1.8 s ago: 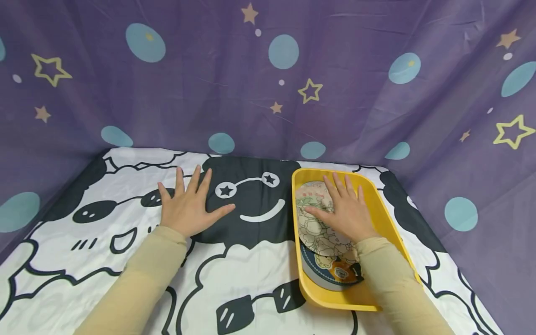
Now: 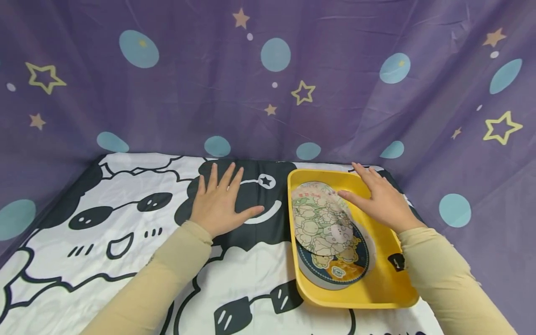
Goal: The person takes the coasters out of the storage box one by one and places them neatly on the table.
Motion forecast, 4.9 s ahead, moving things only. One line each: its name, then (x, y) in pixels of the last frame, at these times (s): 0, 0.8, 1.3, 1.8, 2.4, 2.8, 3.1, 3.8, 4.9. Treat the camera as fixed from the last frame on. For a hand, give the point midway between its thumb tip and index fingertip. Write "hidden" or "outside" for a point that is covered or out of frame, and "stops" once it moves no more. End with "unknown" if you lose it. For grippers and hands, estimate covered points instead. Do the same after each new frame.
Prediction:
right hand: (341, 178) (367, 172) (378, 178) (382, 189) (379, 200) (375, 208) (374, 212) stops

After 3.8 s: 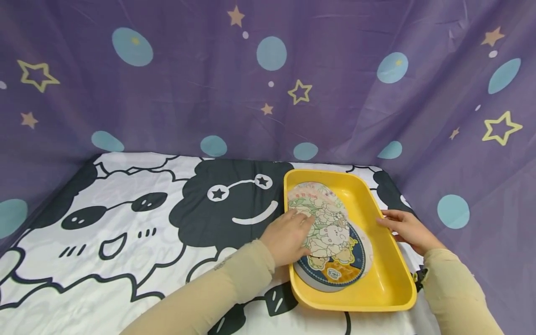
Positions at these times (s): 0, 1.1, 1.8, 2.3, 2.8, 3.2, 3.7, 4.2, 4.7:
left hand: (306, 234) (302, 242) (301, 241) (304, 237) (302, 218) (305, 212) (300, 203) (303, 204) (304, 206)

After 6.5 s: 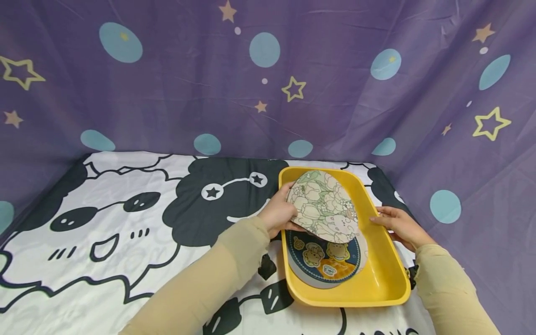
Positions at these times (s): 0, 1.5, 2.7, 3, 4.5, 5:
green tulip and rabbit coaster: (322, 207) (296, 187) (272, 187) (267, 187) (242, 189) (241, 194)
left hand: (292, 198) (261, 183) (237, 186) (234, 187) (210, 192) (210, 196)

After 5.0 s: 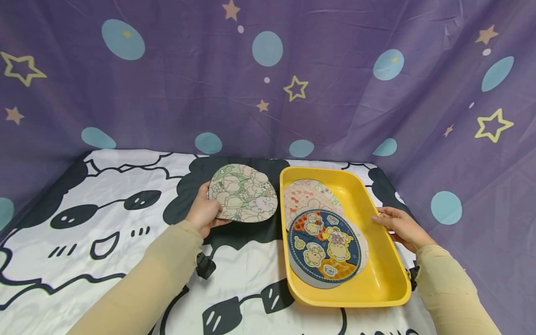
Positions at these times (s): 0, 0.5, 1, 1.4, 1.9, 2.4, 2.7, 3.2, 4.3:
green tulip and rabbit coaster: (242, 194) (243, 198) (242, 202) (242, 207) stops
left hand: (211, 195) (213, 198) (213, 201) (211, 204) (215, 207) (204, 197) (206, 194) (220, 183) (269, 174)

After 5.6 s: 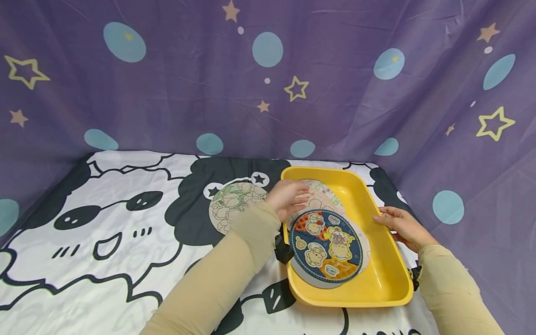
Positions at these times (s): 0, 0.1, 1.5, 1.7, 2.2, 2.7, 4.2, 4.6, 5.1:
blue cartoon sheep coaster: (326, 246) (326, 246) (326, 246) (326, 246) (330, 246) (335, 250) (334, 232) (323, 218) (306, 211)
left hand: (302, 186) (302, 186) (306, 203) (306, 202) (312, 213) (321, 227) (314, 207) (301, 195) (282, 191)

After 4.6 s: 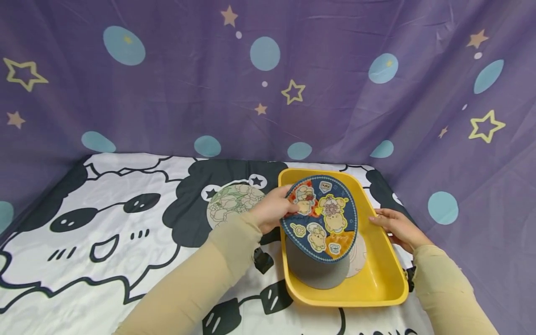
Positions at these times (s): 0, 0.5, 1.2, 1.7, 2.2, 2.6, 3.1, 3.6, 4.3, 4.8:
blue cartoon sheep coaster: (320, 219) (302, 212) (276, 201) (249, 192) (225, 190) (209, 192) (192, 194) (179, 196) (171, 197) (168, 199)
left hand: (298, 197) (279, 192) (250, 185) (221, 180) (199, 180) (183, 183) (166, 187) (155, 191) (144, 195) (140, 199)

